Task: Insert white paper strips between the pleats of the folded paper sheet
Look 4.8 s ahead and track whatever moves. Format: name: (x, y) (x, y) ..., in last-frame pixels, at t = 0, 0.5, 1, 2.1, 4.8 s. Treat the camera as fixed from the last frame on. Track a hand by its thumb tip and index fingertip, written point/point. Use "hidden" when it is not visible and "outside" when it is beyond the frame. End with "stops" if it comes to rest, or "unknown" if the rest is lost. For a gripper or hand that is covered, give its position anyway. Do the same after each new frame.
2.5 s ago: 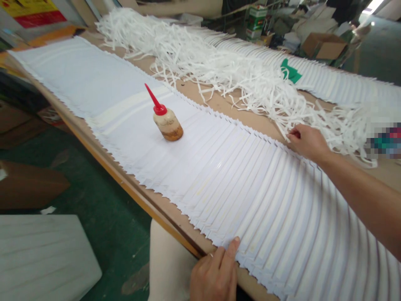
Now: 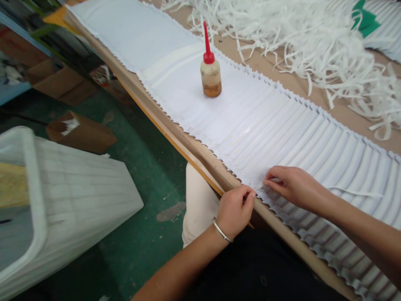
white paper strip: (326, 188) (317, 181) (291, 155) (285, 149) hidden
left hand: (254, 194)/(256, 202) (251, 193)/(257, 186) (250, 192)/(256, 181) (246, 189)/(256, 180) unknown
right hand: (266, 183)/(269, 186) (266, 174)/(271, 178) (281, 157)/(287, 161) (314, 120)/(316, 122) (307, 81)/(311, 80)

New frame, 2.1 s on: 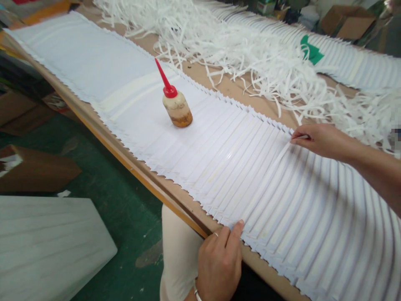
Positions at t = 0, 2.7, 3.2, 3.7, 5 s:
white paper strip: hidden (288, 103) (319, 203) (294, 251) (290, 207)
right hand: (290, 142)/(292, 144) (277, 105)/(280, 103) (318, 234)/(305, 233) (301, 287)/(280, 273) (245, 207)/(250, 210)

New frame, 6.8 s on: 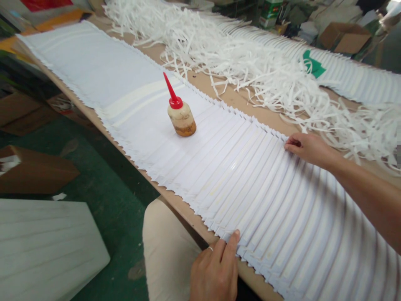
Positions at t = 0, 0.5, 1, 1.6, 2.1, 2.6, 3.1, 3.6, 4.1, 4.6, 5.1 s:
white paper strip: hidden (296, 119) (303, 182) (307, 239) (266, 218) (267, 209) (265, 179) (257, 186) (258, 178) (259, 179) hidden
white paper strip: hidden hidden hidden hidden hidden hidden hidden hidden hidden (299, 131) (309, 141)
left hand: (225, 254)/(238, 232) (225, 252)/(233, 236) (253, 266)/(262, 244) (244, 256)/(248, 272) (231, 254)/(236, 247) (233, 242)/(237, 224) (228, 244)/(234, 226) (226, 245)/(235, 226) (223, 245)/(233, 226) (223, 245)/(233, 227) (221, 259)/(227, 246)
right hand: (285, 147)/(287, 149) (296, 122)/(295, 122) (297, 230)/(310, 239) (251, 245)/(256, 248) (247, 214)/(250, 216) (248, 209)/(251, 210) (275, 161)/(278, 162) (271, 162)/(274, 164) (283, 142)/(286, 143) (297, 132)/(298, 133) (311, 141)/(308, 141)

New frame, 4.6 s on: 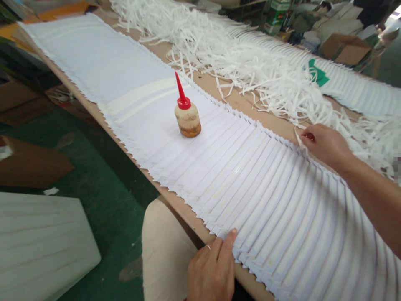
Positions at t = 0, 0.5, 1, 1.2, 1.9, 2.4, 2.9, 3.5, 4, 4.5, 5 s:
white paper strip: (302, 138) (315, 150) (302, 278) (309, 273) (301, 248) (265, 232) (256, 221) (257, 211) (259, 182) (254, 185) (253, 178)
left hand: (225, 250)/(236, 232) (222, 265)/(229, 251) (276, 260)/(279, 269) (286, 273)/(276, 282) (254, 274)/(256, 278) (229, 240)/(228, 250) (222, 246)/(228, 235) (225, 241)/(231, 225) (219, 242)/(229, 225) (217, 243)/(229, 225) (215, 244)/(228, 225)
right hand: (301, 139)/(301, 140) (314, 149)/(310, 148) (297, 257)/(283, 258) (287, 271)/(273, 271) (263, 275)/(245, 262) (240, 234)/(244, 237) (241, 216)/(245, 217) (246, 209)/(250, 210) (272, 165)/(275, 167) (273, 161)/(275, 163) (281, 145)/(283, 148)

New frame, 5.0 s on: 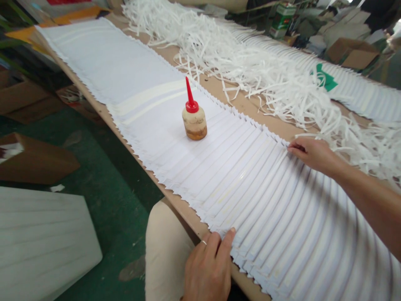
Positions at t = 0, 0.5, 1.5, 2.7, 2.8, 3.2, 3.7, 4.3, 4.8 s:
white paper strip: (259, 184) (259, 184) (276, 203) hidden hidden hidden hidden hidden hidden
white paper strip: hidden hidden (329, 156) (300, 251) (297, 255) (309, 259) (260, 218) (261, 211) (259, 199)
left hand: (220, 250)/(233, 231) (220, 250)/(233, 231) (233, 279)/(243, 268) (243, 288)/(236, 299) (244, 289)/outside (249, 267)/(250, 277) (218, 247)/(221, 249) (226, 249)/(233, 230) (225, 244)/(231, 225)
right hand: (288, 150)/(290, 153) (285, 151)/(287, 153) (335, 158)/(328, 158) (350, 229)/(327, 214) unknown

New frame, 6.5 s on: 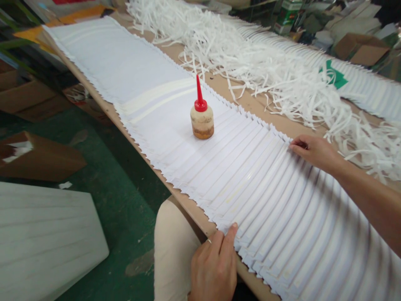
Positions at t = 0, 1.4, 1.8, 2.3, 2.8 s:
white paper strip: hidden (320, 139) (323, 140) (329, 140) (329, 136)
left hand: (227, 245)/(236, 225) (221, 261)/(227, 244) (248, 275)/(257, 262) (255, 264)/(261, 256) (253, 270)/(255, 262)
right hand: (291, 147)/(291, 149) (324, 140)/(319, 142) (324, 144)/(318, 142) (327, 149)/(321, 148) (322, 143)/(324, 149)

